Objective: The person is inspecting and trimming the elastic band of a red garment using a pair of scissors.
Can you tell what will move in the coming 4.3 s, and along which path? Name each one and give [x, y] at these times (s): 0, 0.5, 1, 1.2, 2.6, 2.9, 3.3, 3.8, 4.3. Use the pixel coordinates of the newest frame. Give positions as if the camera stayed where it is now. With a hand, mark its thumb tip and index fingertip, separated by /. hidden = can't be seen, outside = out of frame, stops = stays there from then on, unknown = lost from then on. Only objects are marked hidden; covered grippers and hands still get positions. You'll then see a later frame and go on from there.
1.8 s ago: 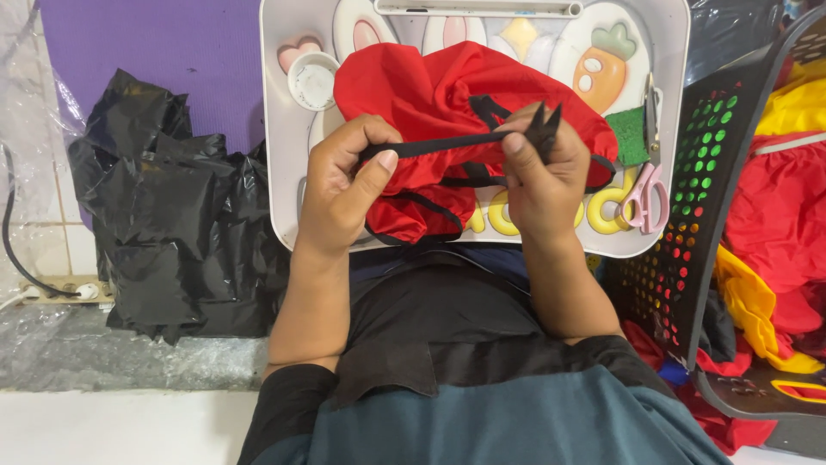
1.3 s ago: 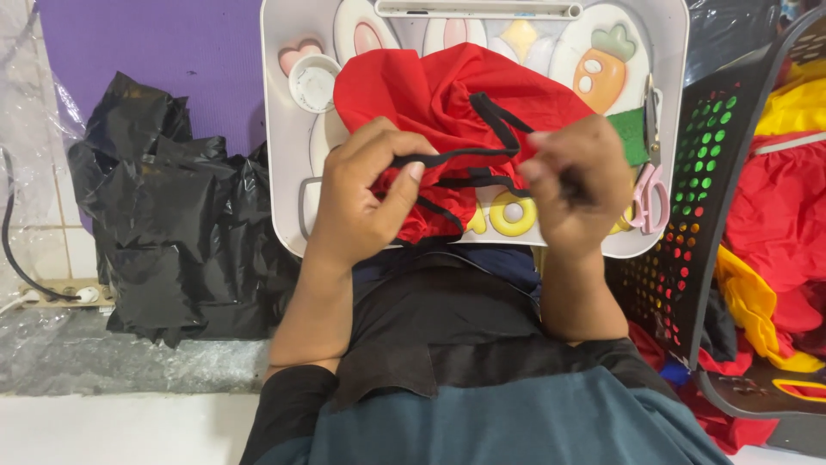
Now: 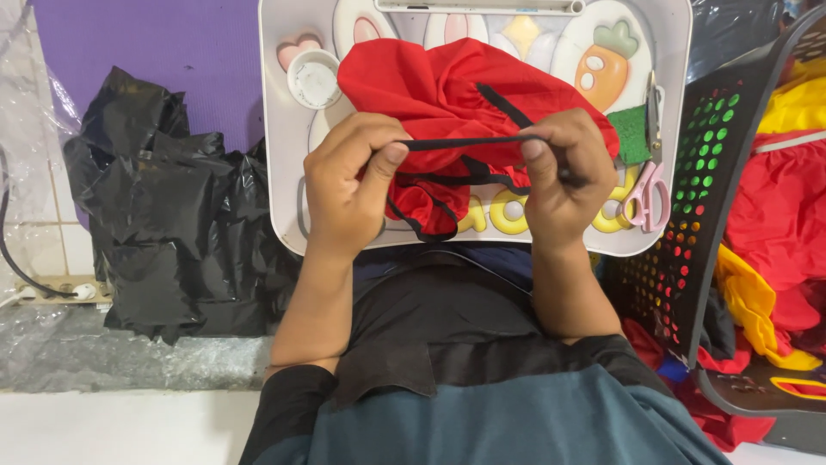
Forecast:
red garment with black elastic trim: [458, 119] [456, 118] [459, 124] [445, 132] [444, 131] [442, 130] [442, 130] [446, 129] [450, 132]
small black thread snips: [567, 171] [577, 160] [564, 159] [493, 186] [578, 167] [573, 166] [573, 166] [530, 218] [554, 215]
left hand: [400, 138]/[416, 145] [398, 151]/[405, 153] [398, 136]/[381, 126] [404, 139]/[405, 126] [429, 137]/[439, 178] [432, 137]/[436, 180] [449, 168]/[458, 171] [437, 151]/[438, 172] [403, 158]/[409, 187]
right hand: [532, 137]/[522, 132] [530, 133]/[522, 130] [522, 147]/[530, 120] [445, 178]/[450, 154] [523, 141]/[516, 149] [518, 147]/[512, 154] [518, 145]/[511, 151] [525, 151]/[523, 159] [555, 139]/[552, 163]

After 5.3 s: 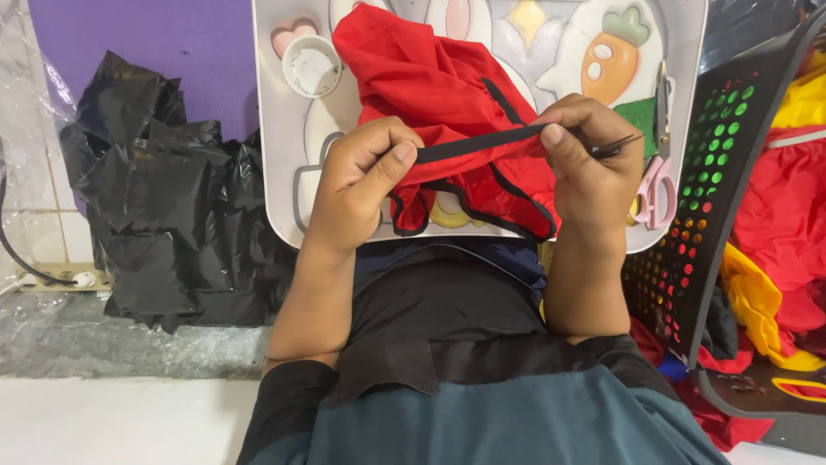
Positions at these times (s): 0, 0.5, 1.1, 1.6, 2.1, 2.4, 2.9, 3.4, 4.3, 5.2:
red garment with black elastic trim: [454, 125] [455, 125] [445, 107] [455, 113] [447, 116] [450, 119] [443, 118] [439, 121] [468, 119] [464, 123]
small black thread snips: [604, 150] [607, 147] [529, 206] [562, 197] [578, 184] [604, 163] [606, 151] [598, 151] [618, 162] [626, 176]
left hand: [410, 145]/[428, 159] [417, 151]/[428, 170] [463, 154]/[461, 153] [406, 147]/[407, 174] [431, 139]/[437, 138] [413, 134]/[432, 150] [387, 133]/[405, 167] [369, 132]/[384, 167] [402, 117]/[404, 152] [450, 149]/[448, 152]
right hand: [551, 126]/[542, 124] [552, 122]/[548, 121] [476, 154]/[485, 137] [558, 124]/[550, 141] [536, 127]/[536, 114] [551, 120]/[550, 118] [548, 122]/[551, 120] [536, 123]/[541, 121] [556, 124]/[560, 121] [570, 135]/[571, 129]

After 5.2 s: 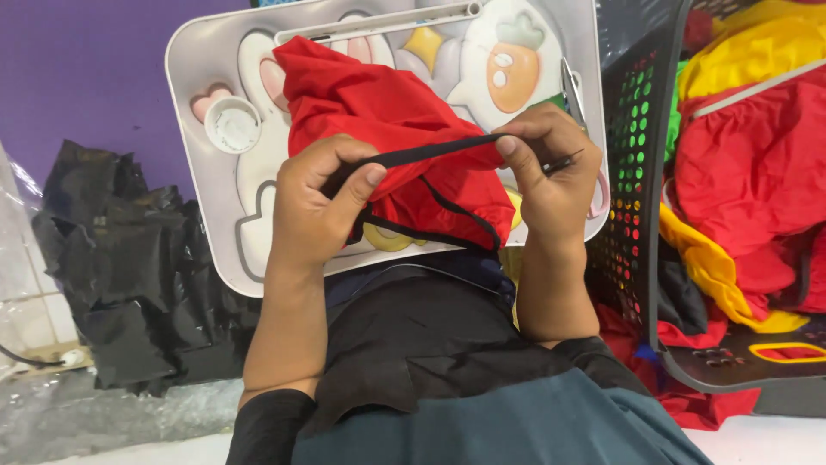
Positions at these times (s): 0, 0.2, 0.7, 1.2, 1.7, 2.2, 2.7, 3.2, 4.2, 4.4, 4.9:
red garment with black elastic trim: [398, 141] [397, 139] [366, 140] [333, 145] [374, 147] [401, 150] [376, 166] [376, 168] [424, 148] [437, 148] [443, 145]
small black thread snips: [558, 164] [550, 160] [472, 168] [450, 183] [510, 172] [541, 177] [524, 177] [527, 158] [583, 147] [594, 151] [595, 155]
left hand: [384, 166]/[385, 169] [374, 166]/[385, 159] [331, 159]/[341, 153] [320, 167]/[324, 172] [350, 151]/[349, 154] [370, 140]/[375, 148] [320, 161]/[323, 167] [279, 174]/[302, 168] [339, 152]/[351, 156] [355, 139]/[366, 137] [396, 125]/[403, 121]
right hand: [499, 136]/[501, 131] [492, 132]/[495, 126] [412, 147]/[428, 105] [405, 140]/[403, 136] [466, 121]/[467, 119] [500, 122]/[503, 117] [485, 117]/[482, 119] [478, 123]/[479, 125] [536, 106]/[542, 109] [550, 106]/[553, 111] [558, 97]/[566, 97]

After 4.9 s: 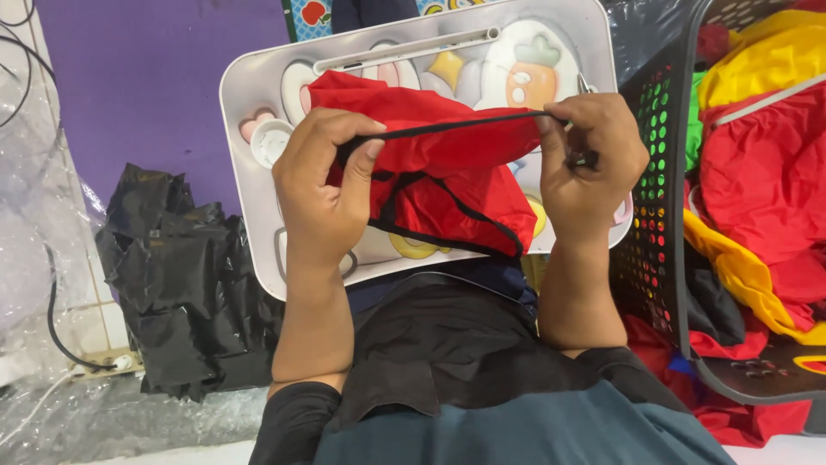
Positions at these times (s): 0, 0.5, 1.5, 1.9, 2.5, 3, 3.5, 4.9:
red garment with black elastic trim: [429, 154] [420, 151] [379, 151] [395, 150] [388, 157] [393, 153] [379, 145] [349, 149]
small black thread snips: [581, 159] [534, 151] [513, 180] [549, 148] [578, 125] [549, 129] [481, 192] [479, 144]
left hand: [379, 135]/[387, 131] [351, 152]/[340, 149] [271, 157]/[292, 169] [301, 169]/[312, 164] [252, 182]/[269, 172] [343, 188]/[329, 182] [401, 207]/[376, 181] [278, 206]/[241, 221]
right hand: [540, 105]/[549, 104] [481, 134]/[502, 114] [486, 133]/[493, 136] [502, 109]/[504, 104] [532, 113]/[526, 109] [494, 125]/[489, 115] [420, 180]/[422, 153] [440, 105]/[442, 85]

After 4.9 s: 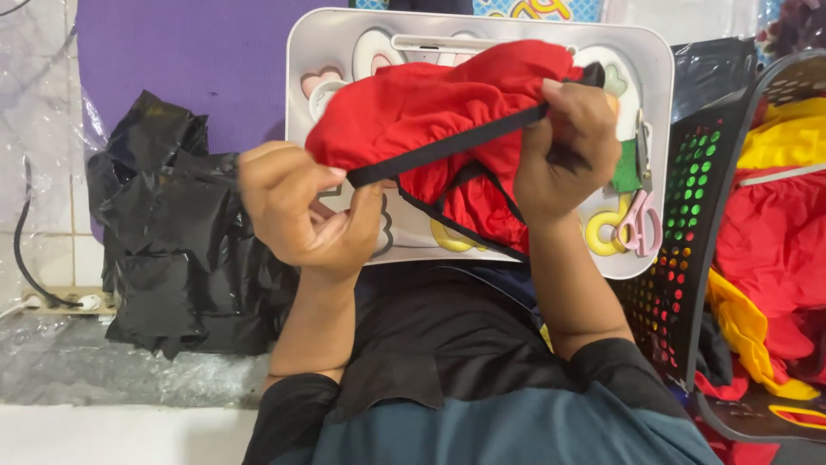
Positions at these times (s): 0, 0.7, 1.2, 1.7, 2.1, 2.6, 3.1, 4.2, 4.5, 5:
red garment with black elastic trim: [445, 132] [454, 122] [462, 120] [464, 127] [464, 125] [467, 121] [467, 120] [467, 134] [468, 134] [463, 124]
small black thread snips: [565, 155] [478, 194] [531, 193] [571, 169] [559, 187] [518, 213] [561, 210] [620, 175] [626, 177] [582, 199]
left hand: [359, 173]/[334, 180] [415, 152]/[407, 173] [420, 164]/[431, 151] [398, 153]/[403, 185] [449, 179]/[439, 169] [455, 162]/[452, 174] [410, 149]/[407, 173] [405, 155]/[409, 170] [399, 180]/[404, 178] [447, 179]/[461, 166]
right hand: [532, 109]/[549, 89] [468, 189]/[465, 175] [490, 160]/[486, 155] [526, 155]/[527, 157] [519, 150]/[522, 152] [511, 159]/[498, 166] [561, 151]/[551, 161] [578, 149]/[574, 156] [580, 154]/[585, 157] [522, 166]/[536, 141]

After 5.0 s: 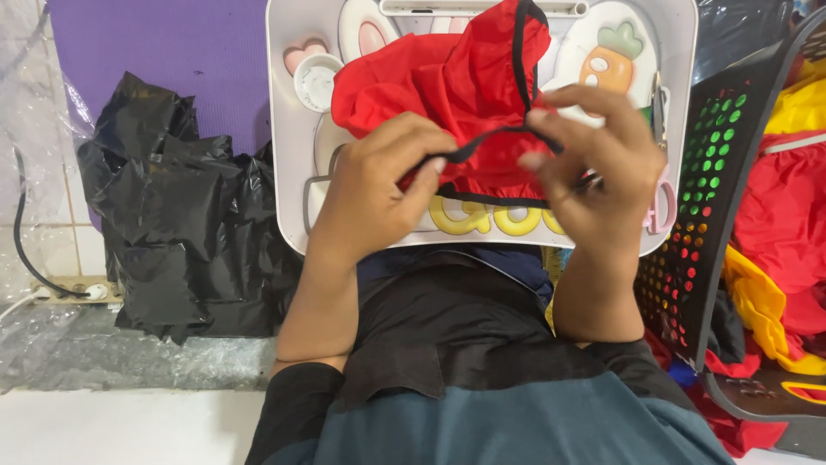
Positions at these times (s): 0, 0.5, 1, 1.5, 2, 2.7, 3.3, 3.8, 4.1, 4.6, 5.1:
red garment with black elastic trim: [452, 103] [462, 100] [444, 118] [451, 114] [450, 116] [447, 133] [439, 130] [443, 103] [456, 110] [468, 111] [471, 141]
small black thread snips: [586, 183] [561, 212] [589, 217] [616, 217] [604, 194] [642, 149] [599, 157] [533, 204] [551, 191] [609, 168] [651, 140]
left hand: [436, 167]/[451, 152] [397, 131]/[409, 156] [372, 149]/[373, 166] [370, 158]/[366, 174] [402, 147]/[412, 129] [372, 149]/[389, 156] [424, 151]/[433, 143] [480, 141]/[487, 128] [437, 132]/[429, 144] [403, 129]/[407, 113] [378, 150]/[377, 148]
right hand: [520, 148]/[534, 121] [539, 138]/[532, 155] [580, 148]/[590, 171] [620, 148]/[622, 174] [562, 141]/[571, 135] [592, 122]/[597, 125] [555, 119]/[557, 119] [481, 155]/[497, 132] [541, 124]/[531, 131] [574, 120]/[576, 112] [605, 125]/[601, 125]

